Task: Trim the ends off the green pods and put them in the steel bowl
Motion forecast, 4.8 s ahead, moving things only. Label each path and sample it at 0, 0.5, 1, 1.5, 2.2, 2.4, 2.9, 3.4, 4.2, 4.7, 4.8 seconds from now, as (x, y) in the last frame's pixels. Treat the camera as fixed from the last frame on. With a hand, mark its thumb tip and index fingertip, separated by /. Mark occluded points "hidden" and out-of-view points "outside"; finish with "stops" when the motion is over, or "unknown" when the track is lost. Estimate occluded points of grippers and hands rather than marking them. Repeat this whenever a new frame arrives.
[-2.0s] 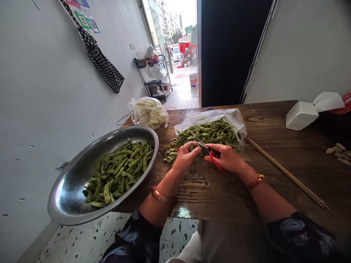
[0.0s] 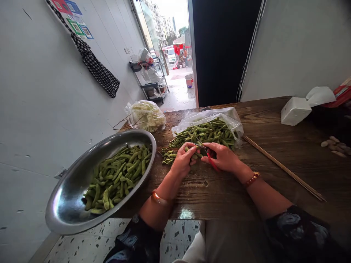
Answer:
red-handled scissors: (207, 153) (205, 151) (215, 143) (224, 133) (233, 130) (234, 128) (228, 132) (214, 144) (211, 146) stops
small bunch of green pods: (192, 153) (191, 151) (189, 152) (119, 140) hidden hidden hidden hidden hidden hidden hidden
left hand: (198, 147)/(195, 148) (197, 147)/(194, 148) (200, 147)/(197, 152) (131, 140)/(127, 136) (221, 163)/(221, 153) (215, 155)/(215, 151) (202, 145)/(199, 144) (203, 151)/(204, 147) (205, 151)/(204, 149) (200, 148)/(201, 147) (201, 148)/(202, 146)
right hand: (202, 160)/(201, 146) (202, 159)/(201, 149) (209, 147)/(210, 138) (219, 136)/(221, 127) (229, 126)/(230, 120) (228, 126)/(229, 121) (222, 131)/(224, 124) (207, 146)/(207, 137) (205, 152)/(204, 141) stops

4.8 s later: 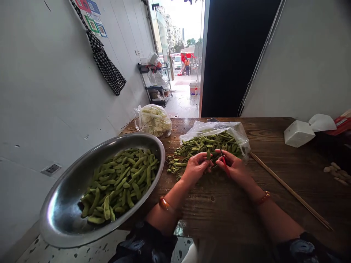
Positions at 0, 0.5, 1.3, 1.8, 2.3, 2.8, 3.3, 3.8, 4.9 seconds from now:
red-handled scissors: (223, 159) (226, 157) (218, 160) (214, 164) (215, 163) (214, 162) (218, 159) (216, 160) (223, 158)
handful of green pods: (207, 156) (213, 164) (208, 158) (207, 160) (206, 161) (205, 160) (202, 154) (207, 158) (207, 162)
left hand: (213, 160)/(213, 158) (219, 166)/(219, 165) (212, 157)/(211, 156) (214, 160)/(213, 160) (216, 161)/(214, 160) (215, 161)/(213, 163) (205, 154)/(202, 153) (208, 158)/(205, 156) (210, 165)/(211, 165)
right hand: (216, 162)/(215, 151) (219, 160)/(218, 147) (214, 166)/(213, 155) (210, 172)/(209, 156) (209, 173)/(210, 156) (211, 170)/(210, 158) (213, 165)/(213, 154) (211, 168)/(211, 155) (218, 160)/(218, 151)

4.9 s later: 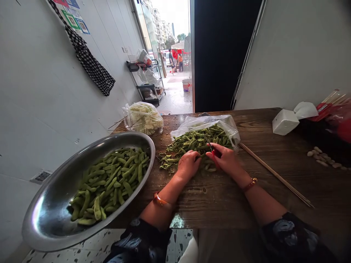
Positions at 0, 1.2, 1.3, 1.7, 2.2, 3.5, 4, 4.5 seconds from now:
red-handled scissors: (212, 151) (206, 153) (205, 155) (207, 156) (206, 157) (208, 156) (206, 158) (216, 151)
left hand: (201, 159)/(202, 159) (201, 152)/(200, 160) (202, 152)/(201, 158) (202, 152)/(202, 154) (204, 154)/(205, 156) (199, 152)/(197, 152) (198, 149)/(195, 150) (196, 153)/(196, 153)
right hand: (208, 154)/(208, 145) (206, 159)/(201, 148) (205, 160)/(200, 149) (202, 161)/(203, 149) (201, 163)/(201, 151) (202, 160)/(202, 151) (202, 161)/(202, 151) (208, 152)/(208, 146)

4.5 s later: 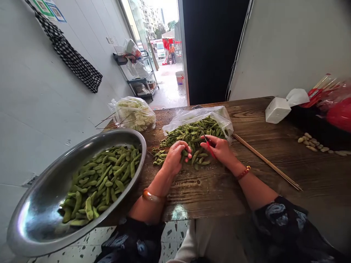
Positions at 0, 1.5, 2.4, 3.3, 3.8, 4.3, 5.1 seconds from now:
red-handled scissors: (208, 143) (199, 150) (198, 151) (202, 150) (203, 147) (206, 145) (208, 140)
handful of green pods: (185, 153) (184, 148) (185, 149) (185, 147) (175, 146) (188, 151) (195, 153)
left hand: (187, 146)/(188, 147) (193, 146)/(192, 146) (194, 149)/(194, 150) (189, 144)/(187, 146) (182, 140)/(179, 143) (191, 152)/(189, 152) (195, 156)/(194, 158)
right hand: (200, 145)/(200, 139) (194, 155)/(194, 144) (195, 157)/(194, 150) (195, 153)/(196, 145) (197, 150)/(198, 144) (199, 146)/(200, 140) (201, 143)/(201, 134)

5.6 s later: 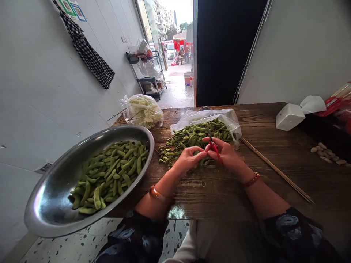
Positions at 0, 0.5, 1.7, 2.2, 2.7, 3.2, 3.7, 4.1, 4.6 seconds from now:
red-handled scissors: (213, 145) (207, 150) (206, 152) (207, 151) (207, 152) (207, 151) (217, 145) (220, 141) (219, 141)
handful of green pods: (199, 153) (193, 148) (194, 149) (187, 148) (189, 148) (190, 147) (185, 148) (195, 156) (194, 154)
left hand: (208, 152)/(206, 155) (202, 145)/(198, 147) (202, 148)/(198, 150) (193, 142)/(189, 143) (198, 144)/(194, 146) (200, 145)/(195, 149) (189, 138)/(185, 144) (202, 158)/(201, 160) (198, 155)/(198, 156)
right hand: (207, 152)/(203, 140) (204, 155)/(202, 143) (203, 157)/(202, 152) (201, 157)/(201, 145) (201, 156)/(201, 148) (202, 157)/(201, 148) (209, 145)/(208, 140) (213, 141)/(211, 137) (212, 142)/(210, 137)

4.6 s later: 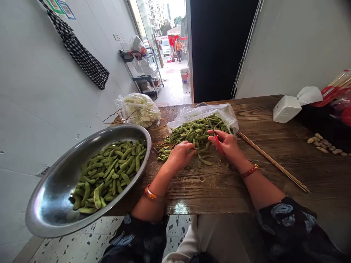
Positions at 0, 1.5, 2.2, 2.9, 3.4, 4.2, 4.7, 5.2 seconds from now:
red-handled scissors: (216, 137) (202, 149) (204, 147) (204, 146) (220, 132) (218, 127) (217, 124) (218, 131)
handful of green pods: (191, 150) (188, 145) (184, 145) (186, 144) (188, 138) hidden hidden hidden
left hand: (196, 152)/(196, 153) (199, 144)/(196, 146) (189, 139)/(186, 140) (189, 138)/(186, 139) (202, 138)/(195, 140) (187, 161)/(194, 154) (212, 147)/(212, 145) (205, 145)/(201, 140)
right hand: (209, 138)/(207, 133) (198, 154)/(196, 147) (199, 151)/(199, 141) (199, 148)/(199, 142) (216, 130)/(214, 127) (212, 127)/(214, 125) (212, 127)/(213, 123) (211, 130)/(212, 126)

